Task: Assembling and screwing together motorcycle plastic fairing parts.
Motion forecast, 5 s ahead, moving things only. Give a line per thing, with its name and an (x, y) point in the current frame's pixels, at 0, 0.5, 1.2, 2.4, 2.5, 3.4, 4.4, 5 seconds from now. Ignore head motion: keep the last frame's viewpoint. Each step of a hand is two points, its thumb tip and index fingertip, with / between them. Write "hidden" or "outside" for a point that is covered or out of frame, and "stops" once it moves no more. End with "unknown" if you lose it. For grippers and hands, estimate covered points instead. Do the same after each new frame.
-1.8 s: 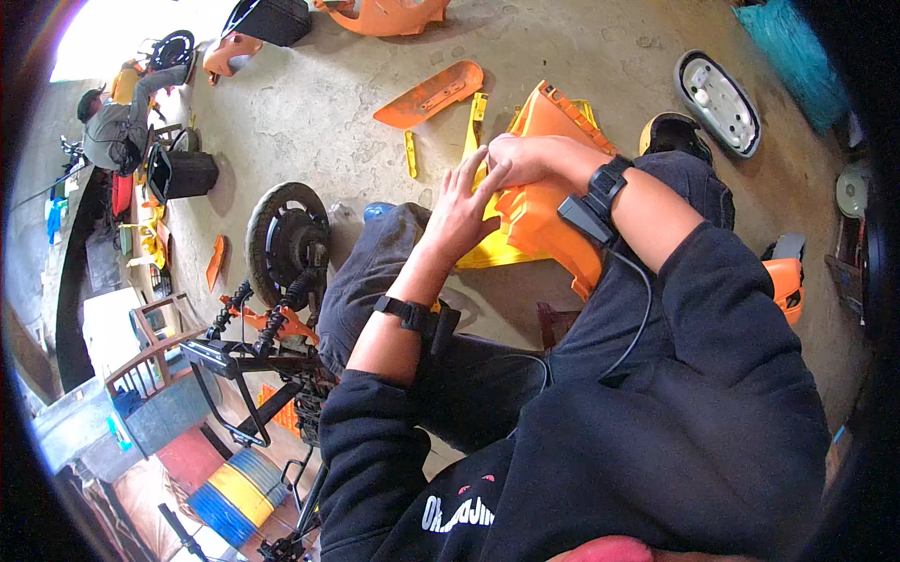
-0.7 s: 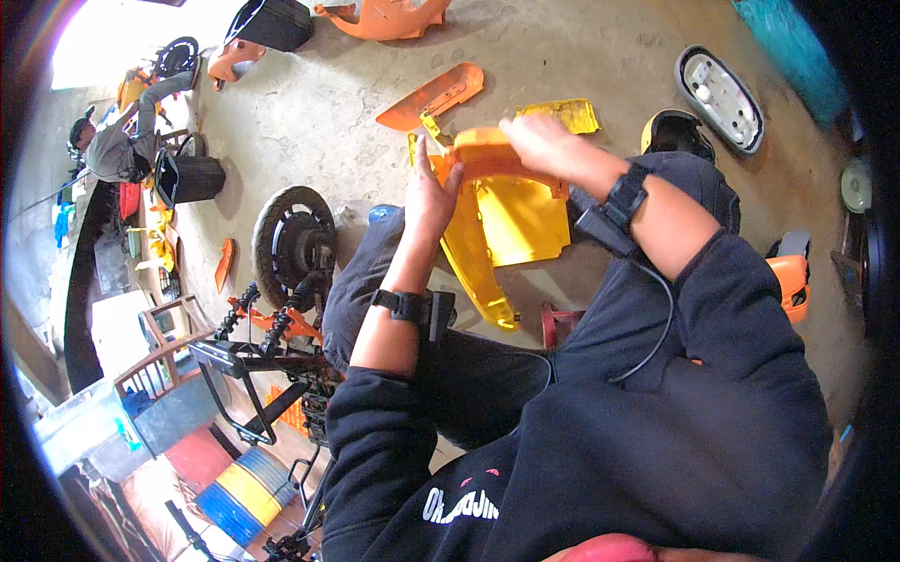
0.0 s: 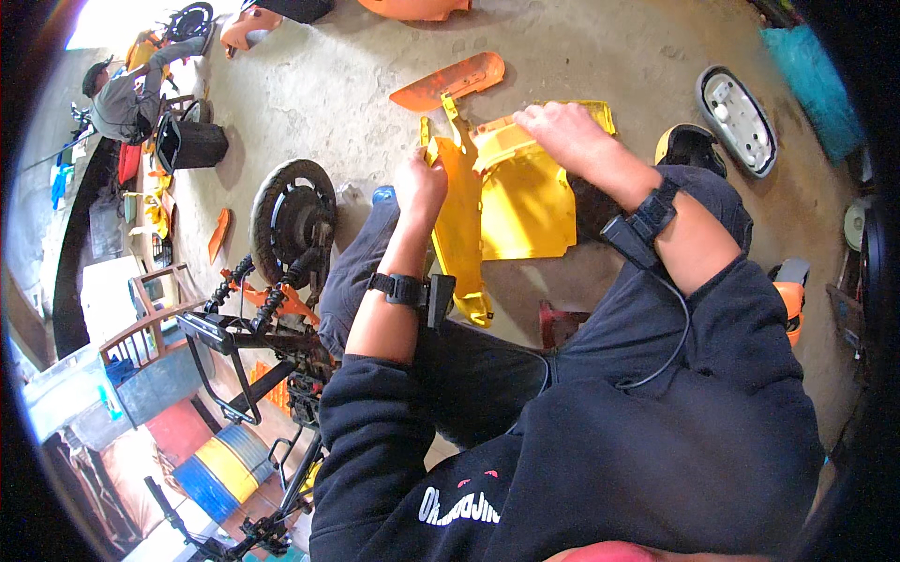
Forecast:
orange center fairing panel: (506, 139) (512, 165) (503, 153) (532, 96) (535, 98) (544, 132) (522, 137) (520, 129)
yellow side fairing panel: (457, 218) (465, 233) (465, 171) (475, 106) (476, 110) (503, 201) (490, 205) (494, 220)
left hand: (439, 158)/(430, 152) (462, 195)/(452, 164) (458, 214)/(448, 169) (461, 204)/(459, 144) (458, 201)/(454, 144) (477, 205)/(464, 160) (470, 209)/(472, 165) (487, 190)/(468, 155)
right hand: (538, 128)/(524, 116) (517, 195)/(509, 170) (539, 177)/(524, 153) (541, 147)/(521, 123) (537, 149)/(519, 123) (513, 169)/(501, 147) (534, 159)/(516, 138) (536, 143)/(518, 125)

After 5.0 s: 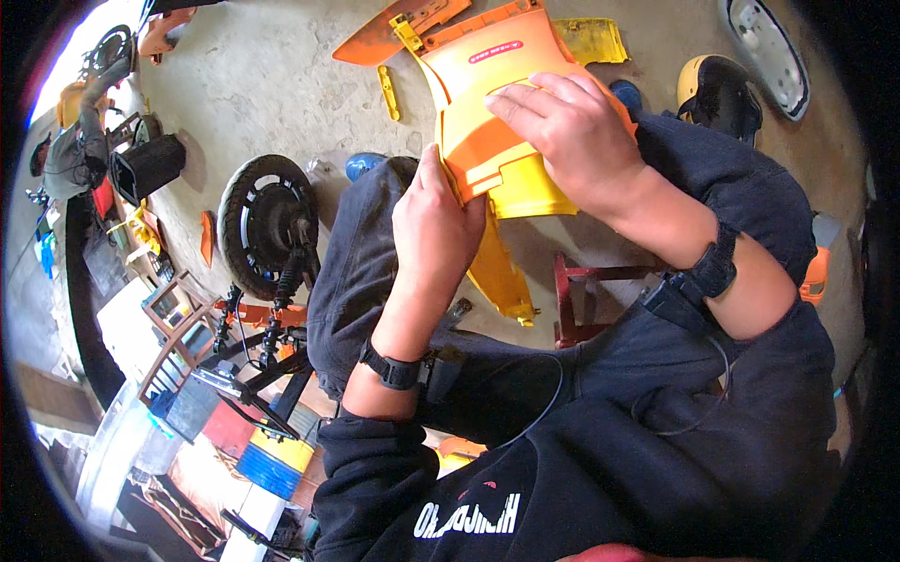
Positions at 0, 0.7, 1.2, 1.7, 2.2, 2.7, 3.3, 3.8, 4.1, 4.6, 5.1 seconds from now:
orange center fairing panel: (506, 101) (507, 10) (174, 212) (218, 168) (316, 135) (323, 128) (345, 105) (331, 115) (323, 167) (354, 157) (398, 95)
yellow side fairing panel: (485, 253) (498, 220) (441, 253) (556, 244) (544, 256) (547, 252) (554, 235) (552, 212) (556, 222) (580, 247) (572, 189)
left hand: (472, 189)/(438, 145) (436, 164)/(399, 129) (249, 342)/(223, 328) (311, 290)/(306, 270) (381, 236)/(358, 211) (373, 220)/(306, 222) (374, 228)/(302, 244) (460, 189)/(421, 152) (498, 93)/(475, 51) (497, 96)/(470, 48) (335, 182)/(341, 161)
right hand: (533, 127)/(502, 98) (493, 145)/(466, 111) unknown

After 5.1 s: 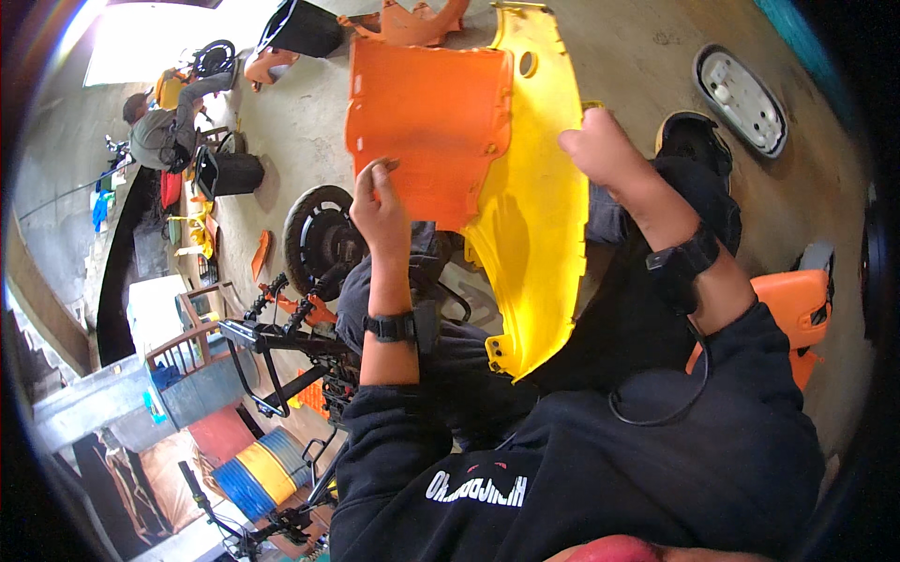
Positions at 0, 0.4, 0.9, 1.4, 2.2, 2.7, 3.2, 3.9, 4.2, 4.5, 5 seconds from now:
orange center fairing panel: (426, 129) (424, 94) (389, 97) (386, 89) (378, 98) (396, 92) (407, 35) (372, 79) (353, 98) (356, 128) (361, 140)
yellow side fairing panel: (537, 204) (528, 203) (525, 203) (521, 190) (518, 193) (529, 196) (468, 167) (368, 166) (352, 169) (346, 197) (332, 201)
yellow side fairing panel: (583, 121) (583, 121) (583, 121) (583, 121) (583, 121) (583, 121) (583, 121) (583, 121) (540, 193) (534, 198) (533, 201)
left hand: (384, 169)/(390, 162) (408, 186)/(393, 185) (420, 177)/(403, 167) (404, 173)/(392, 164) (406, 172)/(396, 168) (414, 175)/(409, 168) (360, 194)/(383, 172) (358, 194)/(347, 181) (342, 196)/(329, 185) (339, 213)/(331, 202) (337, 212)/(330, 199)
right hand: (566, 137)/(558, 133) (591, 120)/(577, 112) (597, 115)/(582, 107) (592, 117)/(579, 106) (587, 110)/(575, 100) (591, 114)/(577, 107) (577, 114)/(562, 99) (497, 161)/(491, 168) (572, 240)/(574, 236) (571, 246)/(572, 249) (574, 236)/(578, 239)

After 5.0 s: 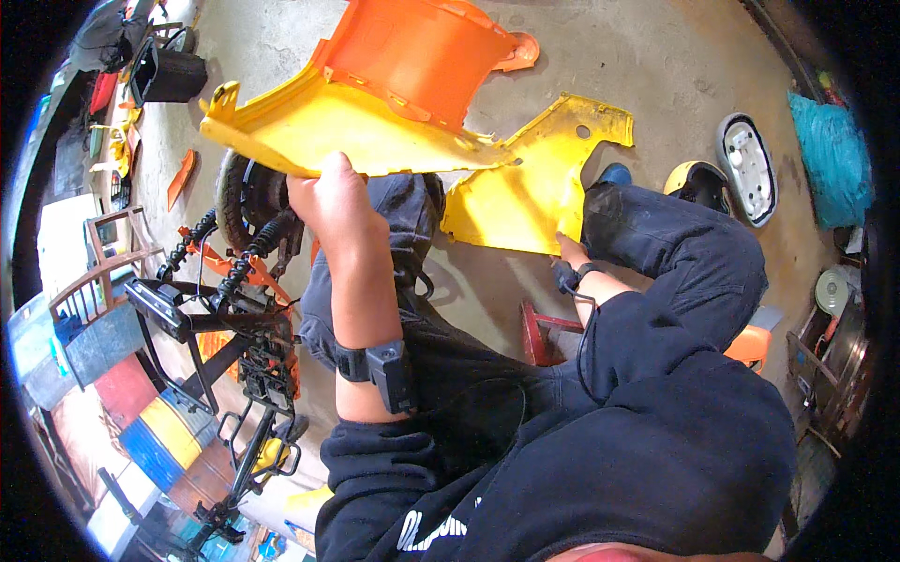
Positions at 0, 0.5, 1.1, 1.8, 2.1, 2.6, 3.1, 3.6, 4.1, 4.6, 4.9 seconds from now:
orange center fairing panel: (415, 56) (487, 87) (509, 130) (532, 171) (509, 158) (541, 103) (519, 104) (510, 117) (507, 121) (474, 109) (482, 115)
yellow side fairing panel: (337, 129) (377, 126) (421, 140) (454, 138) (432, 133) (429, 103) (409, 115) (405, 120) (405, 120) (382, 130) (381, 135)
yellow side fairing panel: (527, 185) (605, 171) (685, 141) (658, 183) (665, 179) (695, 181) (663, 190) (661, 200) (671, 210) (644, 221) (589, 164)
left hand: (342, 148)/(333, 126) (339, 129)/(332, 116) (394, 132)/(382, 122) (434, 133)/(419, 123) (424, 125)/(411, 115) (387, 125)/(344, 83) (364, 134)/(336, 100) (379, 137)/(346, 106) (383, 140)/(358, 106) (378, 143)/(351, 117) (362, 162)/(326, 126)
right hand: (552, 231)/(553, 234) (647, 132)/(649, 132) (721, 125)/(718, 120) (692, 114)/(690, 112) (688, 112)/(687, 107) (704, 101)/(701, 79) (680, 109)/(669, 92) (652, 49)/(650, 50) (691, 72)/(688, 71) (644, 86)/(644, 90) (622, 73)/(621, 69)

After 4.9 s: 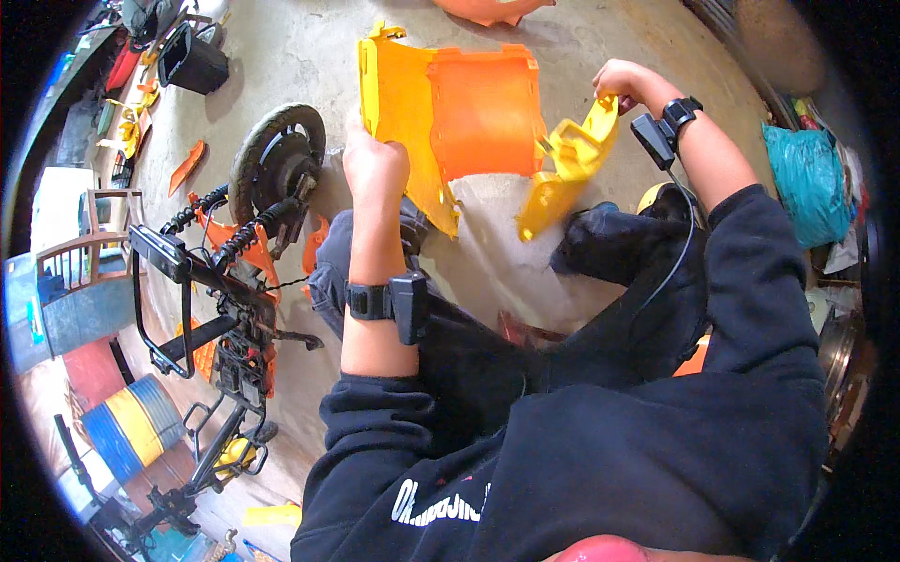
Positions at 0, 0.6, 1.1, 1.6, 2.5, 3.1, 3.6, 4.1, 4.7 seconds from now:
orange center fairing panel: (487, 114) (516, 131) (526, 143) (530, 136) (548, 137) (537, 141) (513, 128) (510, 134) (511, 136)
yellow side fairing panel: (405, 119) (413, 144) (442, 174) (445, 171) (452, 155) (436, 162) (399, 163) stops
yellow side fairing panel: (570, 166) (603, 203) (580, 208) (585, 195) (577, 197) (632, 191) (631, 197) (619, 170) (616, 178)
left hand: (386, 138)/(362, 105) (382, 177)/(376, 164) (434, 217)/(418, 211) (427, 231)/(412, 199) (546, 184)/(571, 170) (562, 114)/(568, 99) (528, 86)/(528, 78) (530, 91)/(536, 77) (541, 98)/(536, 84)
right hand: (603, 100)/(603, 98) (598, 111)/(601, 107) (594, 120)/(604, 118) (563, 87)/(594, 99) (602, 147)/(591, 118) (647, 154)/(619, 120) (668, 158)/(638, 136) (625, 107)/(603, 108) (619, 105)/(604, 115)

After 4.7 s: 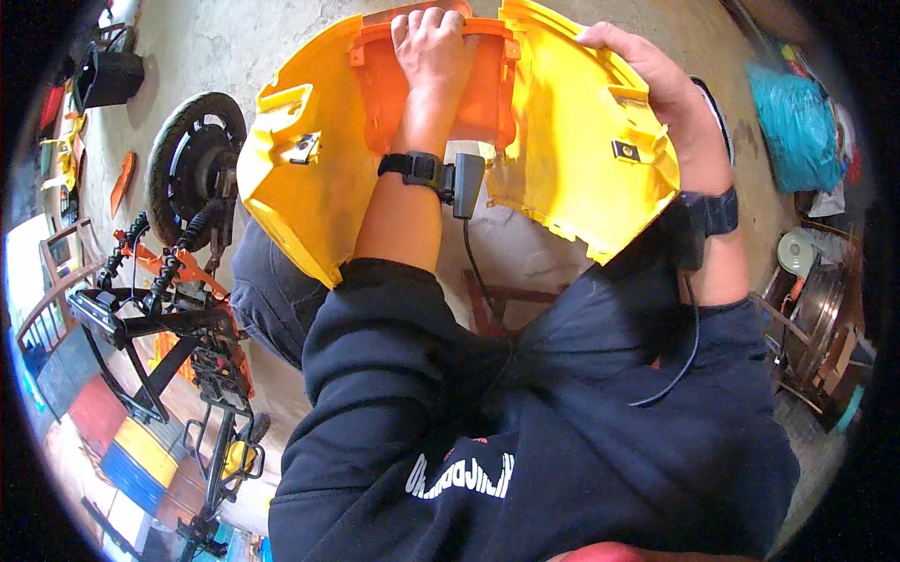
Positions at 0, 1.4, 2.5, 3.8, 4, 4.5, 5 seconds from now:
orange center fairing panel: (436, 84) (423, 74) (388, 62) (389, 66) (389, 68) (400, 79) (392, 73)
yellow side fairing panel: (307, 152) (291, 142) (265, 148) (258, 154) (257, 156) (257, 151) (262, 150)
yellow side fairing panel: (579, 133) (587, 133) (488, 131) (536, 77) (542, 81) (558, 85) (550, 75)
left hand: (471, 32)/(462, 16) (473, 13)/outside outside outside outside (418, 3)/outside outside
right hand: (579, 36)/(558, 49) (572, 43)/(541, 46) (525, 186)/(519, 114) (549, 93)/(546, 90) (554, 103)/(551, 97) (576, 89)/(569, 90) (573, 91)/(567, 87)

